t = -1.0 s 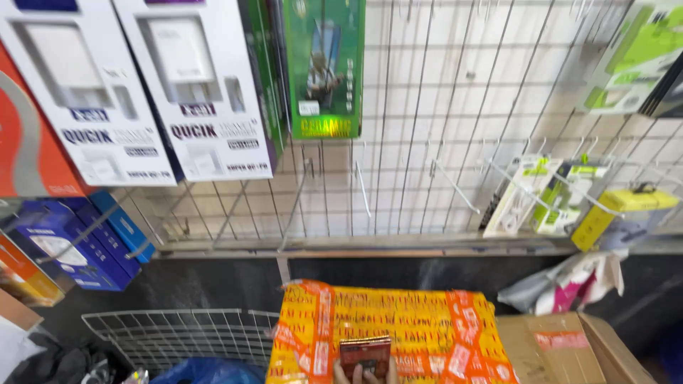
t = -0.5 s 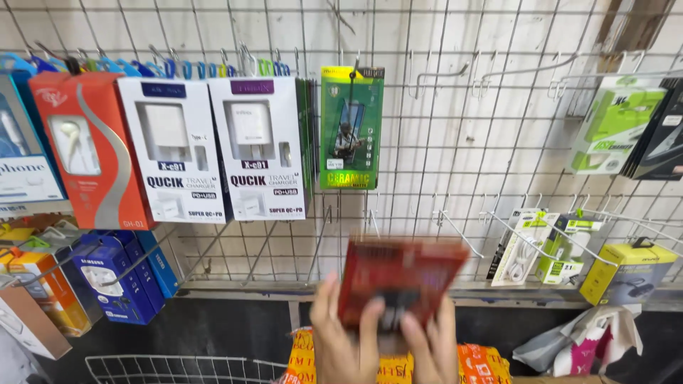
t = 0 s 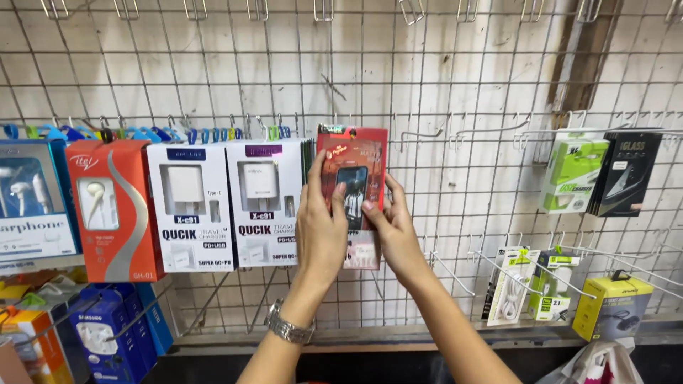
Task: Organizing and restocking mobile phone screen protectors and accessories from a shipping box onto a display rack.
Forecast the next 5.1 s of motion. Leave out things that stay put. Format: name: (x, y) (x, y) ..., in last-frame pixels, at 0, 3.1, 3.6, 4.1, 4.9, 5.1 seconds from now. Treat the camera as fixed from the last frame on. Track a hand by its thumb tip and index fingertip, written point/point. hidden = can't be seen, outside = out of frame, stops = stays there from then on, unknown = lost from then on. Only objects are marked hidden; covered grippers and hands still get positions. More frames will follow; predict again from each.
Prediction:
right hand: (367, 201)/(377, 172) outside outside outside outside outside

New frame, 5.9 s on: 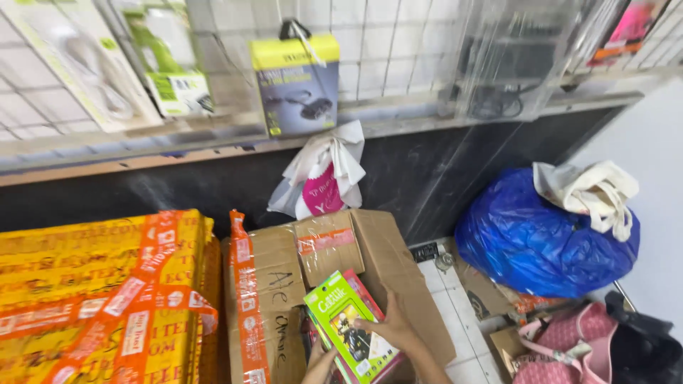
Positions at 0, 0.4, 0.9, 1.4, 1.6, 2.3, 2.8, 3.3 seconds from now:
stack of assorted screen protector packs: (352, 329) (336, 332) (120, 382) outside outside outside outside outside
lime green screen protector envelope: (350, 325) (336, 326) (140, 383) outside outside outside outside outside
left hand: (339, 340)/(331, 322) (299, 326)/(316, 310) outside/(90, 353) outside outside outside outside outside
right hand: (358, 321)/(375, 294) (341, 326)/(334, 315) outside/(169, 310) outside/(45, 336) outside/(58, 356) outside outside outside

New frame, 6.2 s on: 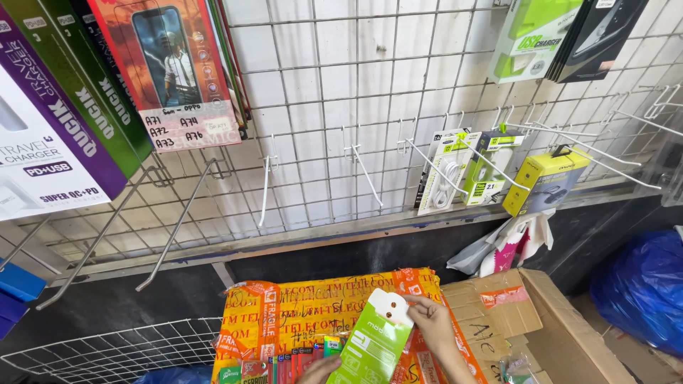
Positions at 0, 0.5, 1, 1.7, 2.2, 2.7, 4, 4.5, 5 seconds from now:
lime green screen protector envelope: (372, 343) (357, 331) (348, 335) (351, 342) (344, 347) (346, 349) (359, 341) (359, 350) (383, 343)
beige screen protector with blue logo: hidden hidden hidden hidden (381, 331) (388, 327) (372, 359) (370, 359) (391, 349)
right hand: (407, 310)/(403, 296) (394, 320)/(389, 313) (388, 323)/(380, 316) (377, 336)/(372, 335) (387, 330)/(386, 329) (388, 331)/(391, 317) (369, 316)/(371, 304) (370, 316)/(373, 288) (399, 304)/(402, 290)

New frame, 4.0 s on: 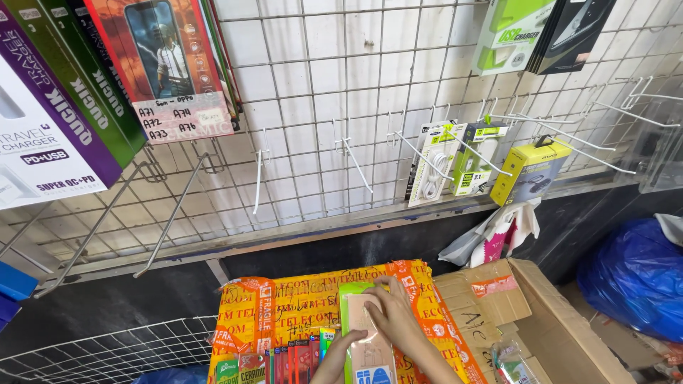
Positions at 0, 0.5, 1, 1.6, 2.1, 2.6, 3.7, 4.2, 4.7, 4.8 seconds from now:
lime green screen protector envelope: (357, 325) (357, 334) (381, 329) (404, 314) (407, 285) (402, 282) (407, 273) stops
beige screen protector with blue logo: (370, 341) (368, 343) (389, 334) (411, 320) (413, 289) (408, 284) (413, 277) stops
dark green screen protector envelope: (328, 341) (328, 341) (328, 341) (328, 341) (328, 341) (328, 341) (341, 343) (345, 335) (365, 340) (367, 336)
left hand: (362, 331)/(364, 322) (361, 334)/(362, 325) (374, 357)/(374, 341) (399, 344)/(393, 332) (407, 343)/(396, 320) (413, 356)/(394, 325) (360, 377)/(320, 333) unknown
right hand: (366, 304)/(367, 293) (367, 305)/(369, 278) (395, 293)/(398, 280) (420, 322)/(414, 322) (420, 292)/(421, 291) (417, 291)/(420, 288) (358, 294)/(345, 298) (375, 315)/(369, 292) (396, 306)/(389, 293) (399, 303)/(392, 290)

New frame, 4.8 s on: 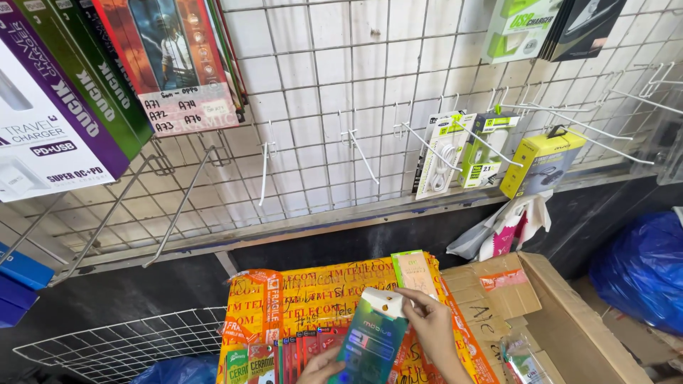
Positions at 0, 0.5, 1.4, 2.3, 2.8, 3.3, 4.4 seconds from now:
dark green screen protector envelope: (370, 339) (348, 342) (343, 349) (348, 340) (342, 340) (375, 340) (428, 364)
beige screen protector with cleaning wipes: hidden hidden (394, 307) (396, 312) (367, 340) (393, 346) (439, 364)
left hand: (339, 363)/(348, 346) (370, 364)/(338, 310) (363, 364)/(337, 314) (338, 322)/(358, 323) (352, 330)/(365, 328) (383, 347)/(389, 344) outside
right hand: (403, 306)/(396, 293) (396, 320)/(388, 316) (428, 289)/(416, 285) (413, 288)/(413, 275) (369, 318)/(378, 291) (399, 309)/(395, 297) (446, 331)/(444, 316)

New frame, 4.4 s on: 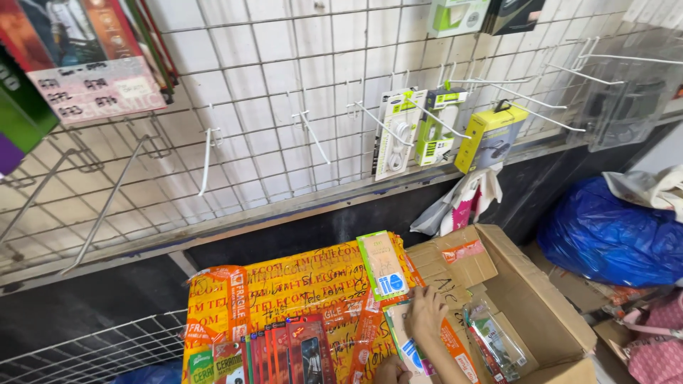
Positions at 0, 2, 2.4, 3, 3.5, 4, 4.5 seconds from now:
red screen protector envelope: (309, 350) (306, 351) (315, 347) (322, 325) (308, 326) (291, 339) (277, 349)
right hand: (415, 308)/(413, 294) (337, 325)/(329, 299) (345, 308)/(341, 307) (350, 302)/(351, 295) (339, 319)/(338, 309) (330, 320)/(330, 312) (360, 285)/(357, 281)

